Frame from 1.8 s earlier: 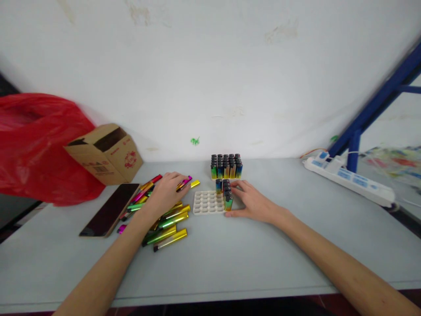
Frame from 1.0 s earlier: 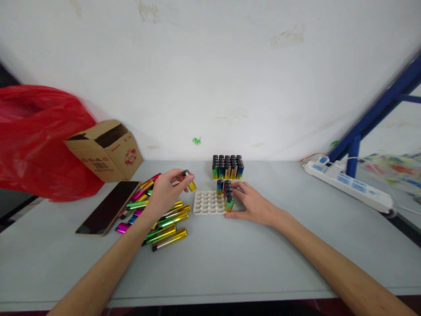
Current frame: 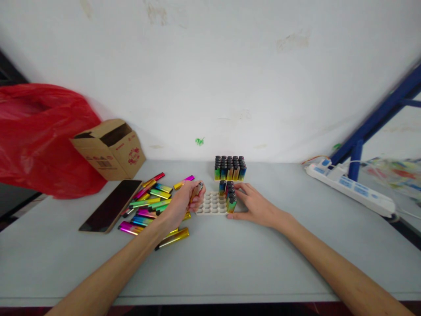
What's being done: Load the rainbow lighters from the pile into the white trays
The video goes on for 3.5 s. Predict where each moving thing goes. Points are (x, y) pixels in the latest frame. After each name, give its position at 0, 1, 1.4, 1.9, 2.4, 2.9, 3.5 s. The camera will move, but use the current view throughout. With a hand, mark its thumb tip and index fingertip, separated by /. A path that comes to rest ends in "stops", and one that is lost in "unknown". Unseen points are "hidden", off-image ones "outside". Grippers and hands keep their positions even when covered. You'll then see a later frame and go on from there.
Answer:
silver-gold lighter: (197, 191) (221, 192) stops
magenta-gold lighter: (184, 182) (184, 182) (184, 182) (186, 178) (187, 175) (198, 193) (199, 191)
left hand: (203, 183)/(198, 197) (221, 194)/(225, 190) (221, 195)/(227, 183) (199, 183)/(201, 175) (192, 177)/(193, 173) (203, 179)/(203, 197) (204, 179)/(206, 187)

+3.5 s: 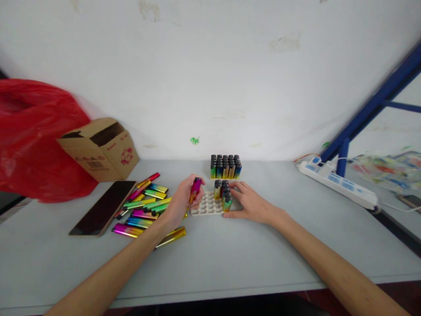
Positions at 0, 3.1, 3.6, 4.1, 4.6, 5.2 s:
magenta-gold lighter: (195, 190) (228, 187) stops
red-gold lighter: (149, 180) (150, 180) (183, 160) (198, 187) (199, 192) (211, 187)
white slotted lighter tray: (210, 203) (222, 194) (221, 194) (219, 195) stops
left hand: (200, 178)/(201, 186) (151, 181)/(154, 178) (189, 164)/(185, 160) (202, 175)/(201, 195) (204, 183)/(201, 197) (214, 186)/(214, 189)
right hand: (224, 219)/(223, 194) (233, 209)/(232, 187) (233, 210)/(232, 188) (230, 213)/(230, 189) stops

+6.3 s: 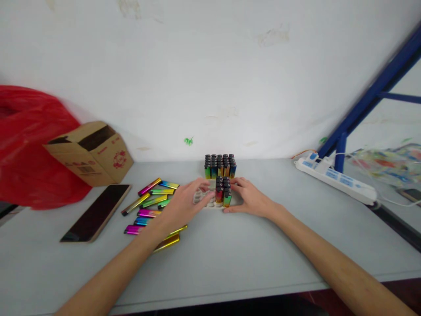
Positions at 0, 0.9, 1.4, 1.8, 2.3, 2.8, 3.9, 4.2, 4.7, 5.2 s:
magenta-gold lighter: (149, 187) (170, 186) (183, 185) (193, 195) (193, 198) (198, 195) (219, 197) stops
blue-gold lighter: (169, 184) (169, 184) (169, 184) (169, 184) (169, 184) (169, 184) (169, 184) (169, 184) (168, 184) (165, 173)

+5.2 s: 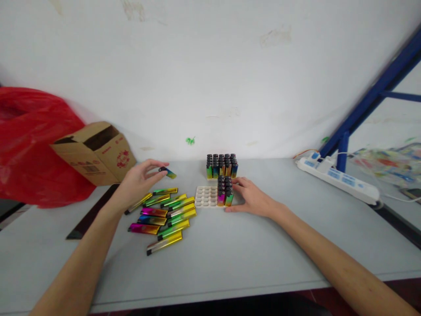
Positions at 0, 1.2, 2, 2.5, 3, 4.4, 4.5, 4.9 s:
blue-gold lighter: (168, 172) (191, 187) (207, 183) (215, 183) stops
green-gold lighter: (166, 191) (166, 191) (166, 191) (166, 191) (166, 191) (189, 191) stops
left hand: (168, 173)/(166, 169) (202, 186)/(195, 198) (208, 181)/(207, 180) (213, 184)/(216, 179) (183, 183)/(187, 179) (193, 181)/(192, 196) (194, 183)/(192, 197) (194, 181)/(194, 194)

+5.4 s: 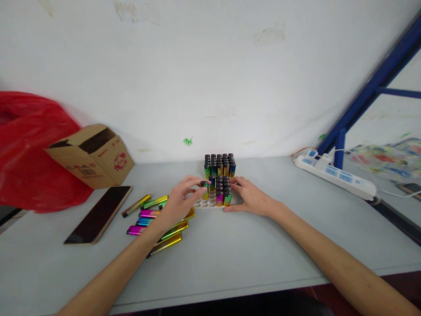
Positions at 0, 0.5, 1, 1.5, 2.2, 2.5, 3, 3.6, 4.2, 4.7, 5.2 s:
green-gold lighter: (155, 203) (155, 203) (155, 203) (155, 198) (157, 192) (164, 176) (182, 193) (177, 190) (197, 187) (212, 190) (212, 190)
left hand: (206, 189)/(209, 189) (209, 189)/(212, 183) (212, 191)/(218, 180) (179, 185)/(180, 179) (165, 193)/(161, 193) (172, 177)/(171, 176) (190, 180)/(189, 193) (185, 183)/(179, 196) (200, 187)/(200, 187) (210, 194)/(213, 188) (186, 185)/(186, 177)

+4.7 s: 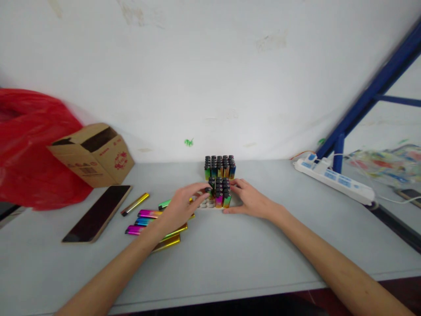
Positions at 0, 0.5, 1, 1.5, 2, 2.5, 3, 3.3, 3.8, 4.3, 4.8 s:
silver-gold lighter: (136, 205) (136, 205) (136, 205) (156, 176) (176, 180) (177, 191) (178, 191) (182, 192) (209, 194) stops
left hand: (210, 195)/(213, 189) (186, 186)/(186, 177) (148, 199)/(141, 196) (164, 179)/(162, 174) (184, 177)/(183, 180) (184, 178)/(184, 193) (185, 184)/(181, 195) (188, 183)/(190, 186) (207, 194)/(210, 190) (212, 200)/(212, 187) (175, 200)/(170, 199)

